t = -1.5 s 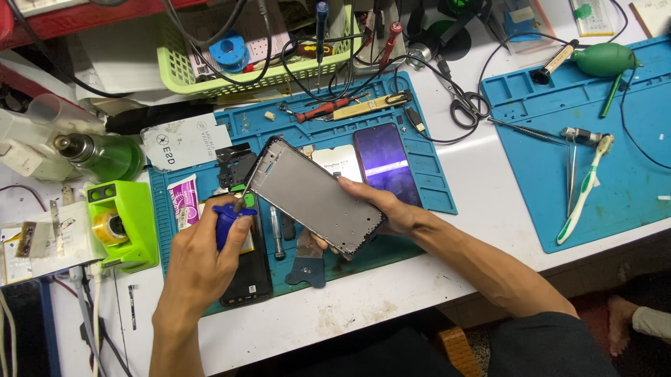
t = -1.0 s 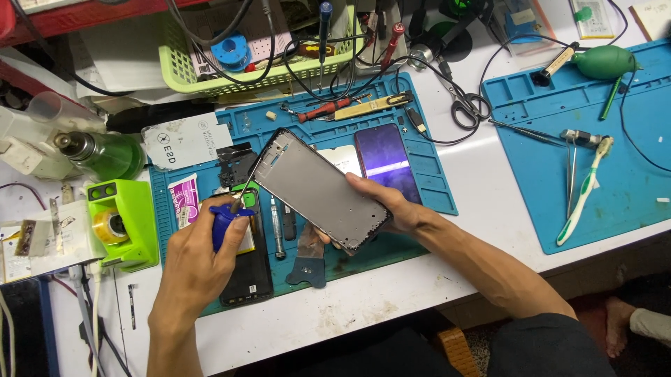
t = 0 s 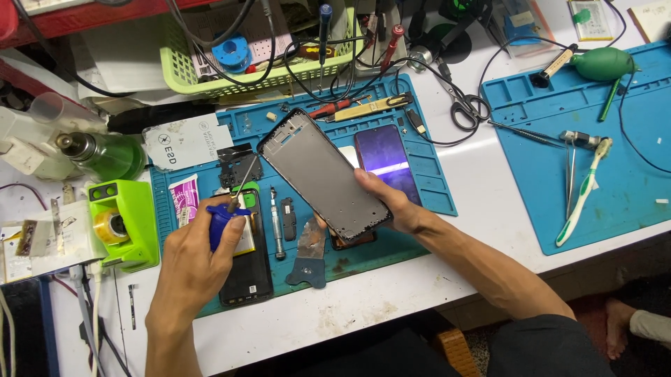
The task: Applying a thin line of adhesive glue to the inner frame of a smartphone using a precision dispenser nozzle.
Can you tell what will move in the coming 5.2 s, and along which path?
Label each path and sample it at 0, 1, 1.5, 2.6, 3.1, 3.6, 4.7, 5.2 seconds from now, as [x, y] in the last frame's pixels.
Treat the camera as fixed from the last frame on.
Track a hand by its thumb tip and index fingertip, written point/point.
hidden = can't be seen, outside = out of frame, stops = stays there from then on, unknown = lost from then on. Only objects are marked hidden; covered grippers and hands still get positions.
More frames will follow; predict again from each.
grey smartphone frame with black rim: [324, 174] [331, 175] [333, 179] [325, 193] [323, 201] [318, 208] [324, 194] [313, 199]
blue glue tool with long metal tip: [222, 222] [220, 223] [221, 224] [226, 224] [228, 225] [228, 224] [206, 214] [229, 220]
left hand: [239, 223]/[233, 204] [239, 224]/[226, 203] [239, 226]/[227, 204] [242, 228]/[231, 203] [245, 229]/[234, 205] [248, 229]/[235, 205] [209, 211]/[218, 197] [276, 219]/[246, 195]
right hand: [360, 172]/[312, 190] [363, 166]/[322, 193] [366, 162]/[328, 189] [354, 176]/[314, 213] [352, 187]/[332, 213] [346, 192]/[326, 217] [357, 175]/[320, 222] [343, 195]/[314, 219]

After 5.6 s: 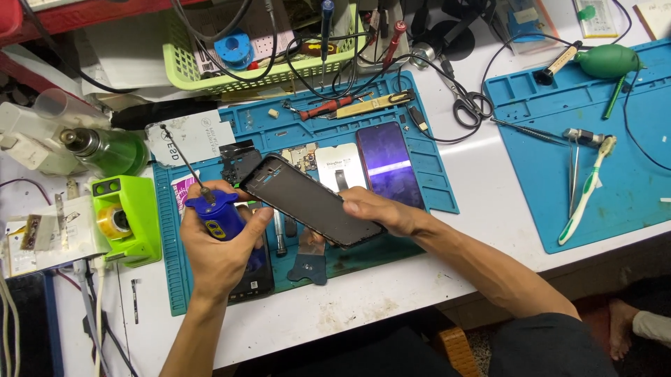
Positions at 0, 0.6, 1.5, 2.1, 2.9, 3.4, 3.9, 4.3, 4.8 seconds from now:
grey smartphone frame with black rim: [311, 200] [321, 180] [325, 173] stops
blue glue tool with long metal tip: [217, 215] [234, 220] [233, 232] [226, 229] [229, 229] [226, 229] [223, 228] [223, 228] [234, 236]
left hand: [268, 209]/[235, 192] [249, 227]/[249, 205] [247, 238]/[250, 225] [240, 235]/[243, 221] [244, 234]/[245, 219] [240, 234]/[240, 220] [237, 233]/[236, 218] [236, 233]/[236, 218] [249, 244]/[252, 227]
right hand: [343, 192]/[313, 216] [357, 191]/[319, 214] [364, 182]/[323, 212] [364, 180]/[317, 202] [367, 183]/[326, 211] [368, 182]/[325, 205] [368, 181]/[323, 201] [369, 179]/[321, 198] [369, 176]/[318, 192]

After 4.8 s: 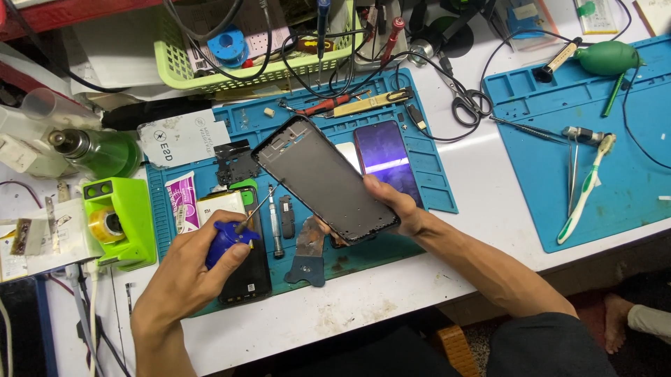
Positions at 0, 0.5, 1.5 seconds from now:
blue glue tool with long metal tip: [229, 240] [242, 248] [244, 248]
left hand: [245, 247]/[247, 230] [259, 254]/[261, 238] [262, 256]/[265, 240]

